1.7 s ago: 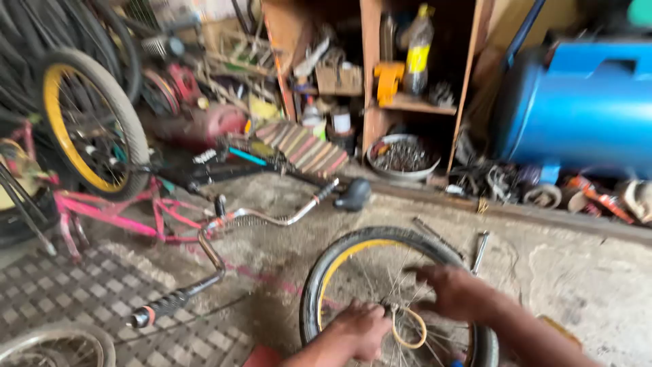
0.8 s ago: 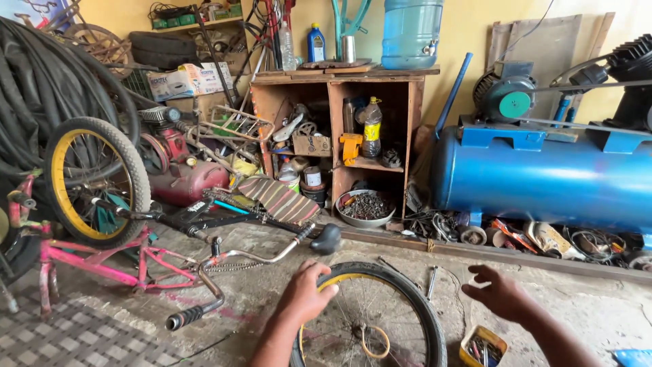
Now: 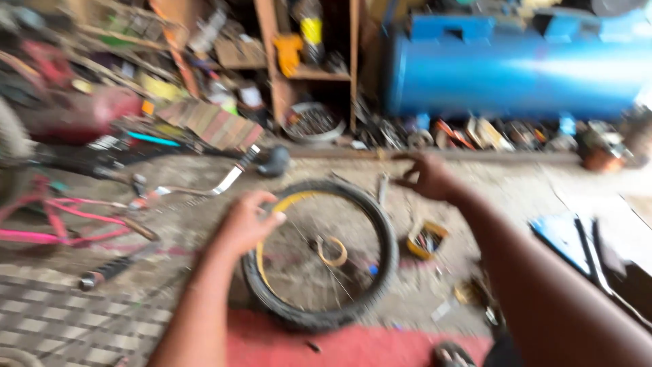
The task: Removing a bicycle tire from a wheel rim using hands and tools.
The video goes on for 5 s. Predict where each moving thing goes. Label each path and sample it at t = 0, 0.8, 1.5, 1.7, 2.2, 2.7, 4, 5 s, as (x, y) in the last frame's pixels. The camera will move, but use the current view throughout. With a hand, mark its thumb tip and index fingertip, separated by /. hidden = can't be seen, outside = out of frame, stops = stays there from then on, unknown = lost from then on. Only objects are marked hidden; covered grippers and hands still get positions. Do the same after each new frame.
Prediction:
yellow-handled scissors: (475, 295) (464, 281) (430, 203) (393, 158) (353, 166) (345, 137) (349, 120) (354, 137)
left hand: (282, 217)/(272, 200) (339, 204)/(334, 171) (352, 201)/(345, 182) (354, 179)/(343, 172) (355, 155)/(355, 158) (343, 122)/(354, 118) (325, 90)/(331, 95) (329, 175)/(328, 176)
right hand: (393, 184)/(393, 159) (446, 286)/(454, 291) (422, 215)/(421, 222) (399, 162)/(399, 160) (371, 172)/(371, 153) (360, 167)/(348, 170) (355, 129)/(357, 128) (355, 138)/(359, 146)

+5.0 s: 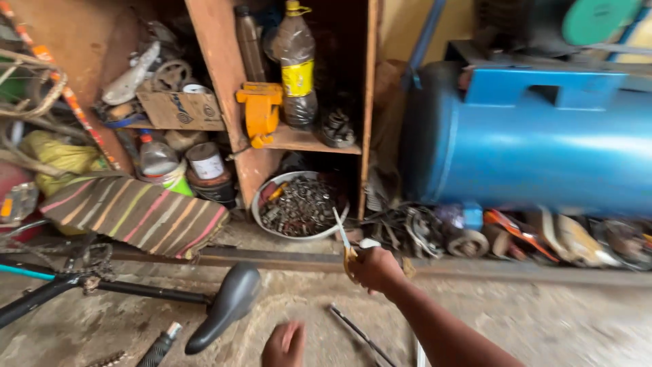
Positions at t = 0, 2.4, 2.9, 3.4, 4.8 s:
yellow-handled scissors: (348, 251) (312, 151) (301, 208) (297, 280) hidden
dark rubber inner tube piece with valve: hidden hidden (265, 173) (212, 261) hidden
right hand: (351, 262)/(359, 273) (319, 155)/(325, 149) (309, 212)/(306, 207) (308, 285)/(299, 284) unknown

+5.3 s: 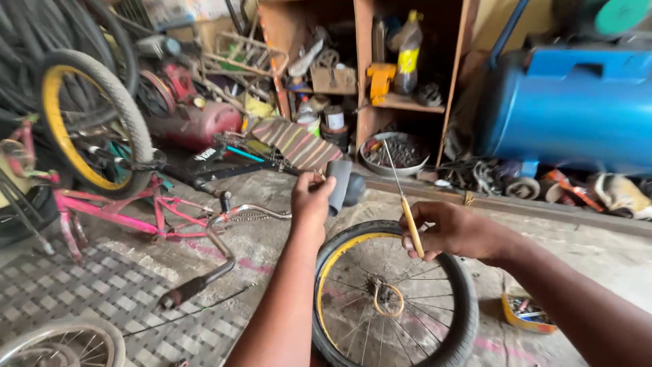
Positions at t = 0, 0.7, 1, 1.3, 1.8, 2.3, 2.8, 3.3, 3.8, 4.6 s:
yellow-handled scissors: (406, 209) (416, 189) (387, 237) (361, 234) (350, 220) (363, 209) (369, 209) (375, 205) (383, 203) (388, 202)
dark rubber inner tube piece with valve: (337, 183) (341, 154) (331, 156) (321, 151) (336, 151) (354, 158) (365, 157) (371, 158) (381, 161) (386, 160)
left hand: (332, 181)/(323, 183) (333, 160)/(327, 164) (324, 152)/(317, 155) (314, 148)/(306, 151) (326, 149)/(320, 153) (346, 153)/(341, 157) (353, 153)/(350, 157) (359, 154)/(355, 156) (369, 164)/(364, 164) (368, 160)/(365, 158)
right hand: (409, 248)/(398, 230) (405, 217)/(401, 218) (387, 272)/(380, 258) (369, 258)/(350, 265) (353, 247)/(335, 254) (368, 228)/(347, 242) (371, 227)/(351, 239) (376, 227)/(360, 235) (380, 225)/(359, 226) (388, 224)/(375, 229)

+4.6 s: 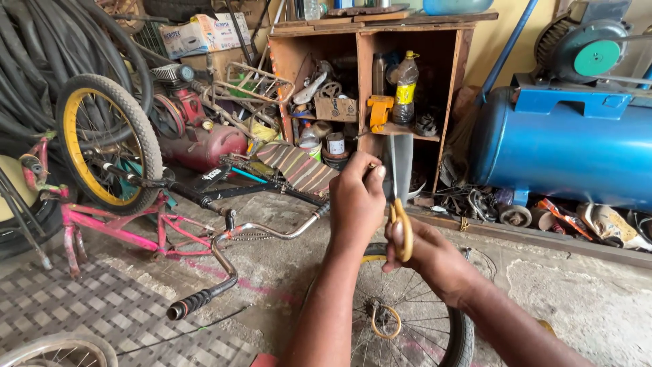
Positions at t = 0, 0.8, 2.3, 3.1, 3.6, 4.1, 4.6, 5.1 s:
yellow-handled scissors: (398, 209) (406, 201) (407, 192) (407, 193) (412, 192) (413, 194) (441, 180) (459, 166)
dark rubber inner tube piece with valve: (397, 168) (401, 167) (389, 166) (390, 176) (393, 184) (394, 186) (404, 187) (419, 187)
left hand: (381, 168)/(378, 167) (386, 172)/(386, 176) (389, 171)/(383, 173) (385, 172)/(379, 175) (391, 180)/(384, 181) (393, 183)/(386, 185) (390, 185)/(385, 184) (401, 194)/(405, 188)
right hand: (400, 229)/(385, 235) (404, 214)/(391, 228) (420, 207)/(388, 225) (403, 215)/(395, 226) (411, 212)/(400, 222) (411, 217)/(402, 220) (426, 202)/(417, 203) (433, 193)/(435, 185)

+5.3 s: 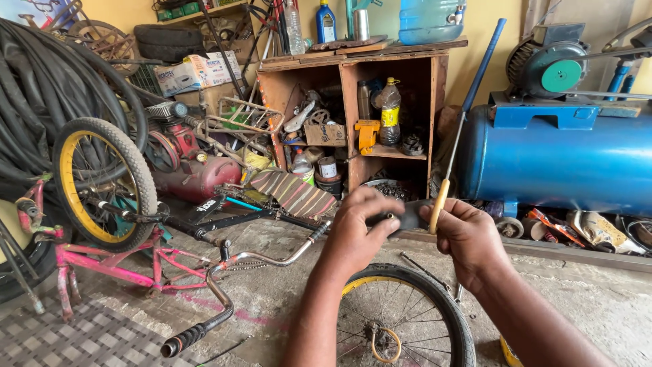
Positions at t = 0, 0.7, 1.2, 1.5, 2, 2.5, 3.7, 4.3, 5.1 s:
yellow-handled scissors: (444, 186) (401, 215) (360, 264) (356, 258) (371, 245) (371, 243) (381, 237) (379, 235) (374, 239)
dark rubber inner tube piece with valve: (405, 215) (345, 182) (315, 180) (321, 181) (353, 192) (354, 191) (362, 200) (361, 201) (359, 207)
left hand: (395, 225)/(398, 217) (354, 191)/(352, 188) (320, 184)/(317, 173) (323, 184)/(323, 174) (358, 196)/(356, 179) (358, 195)/(354, 175) (364, 199)/(364, 191) (362, 198)/(365, 190) (364, 195)/(360, 197)
right hand: (424, 211)/(425, 211) (388, 241)/(384, 239) (368, 281)/(348, 294) (364, 282)/(340, 294) (365, 273)/(360, 277) (365, 270)/(366, 284) (383, 252)/(368, 265) (381, 255)/(380, 272) (364, 257)/(366, 269)

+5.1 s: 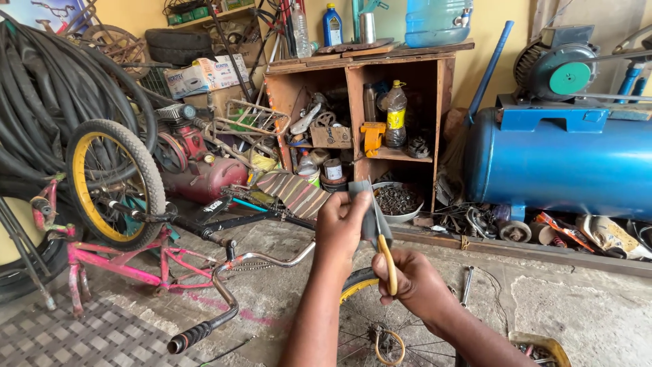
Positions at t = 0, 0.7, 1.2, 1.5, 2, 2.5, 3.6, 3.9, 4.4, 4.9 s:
yellow-handled scissors: (382, 241) (383, 242) (388, 239) (392, 236) (384, 236) (383, 237) (388, 232) (386, 238) (393, 233) (396, 232)
dark rubber inner tube piece with valve: (368, 209) (370, 214) (370, 216) (382, 216) (373, 216) (366, 219) (377, 217) (369, 222) (376, 220) (380, 226)
left hand: (373, 197)/(368, 199) (370, 205)/(368, 205) (371, 205)/(373, 208) (377, 208)/(378, 218) (365, 205)/(368, 210) (361, 201)/(363, 209) (370, 204)/(371, 215) (365, 206)/(366, 212) (374, 213)/(376, 213) (380, 218)/(374, 221)
right hand: (372, 258)/(374, 271) (376, 256)/(378, 278) (384, 257)/(385, 275) (394, 244)/(379, 262) (384, 247)/(373, 272) (379, 248)/(373, 272) (392, 239)/(379, 264) (380, 255)/(384, 272) (386, 255)/(379, 264) (393, 252)/(391, 266)

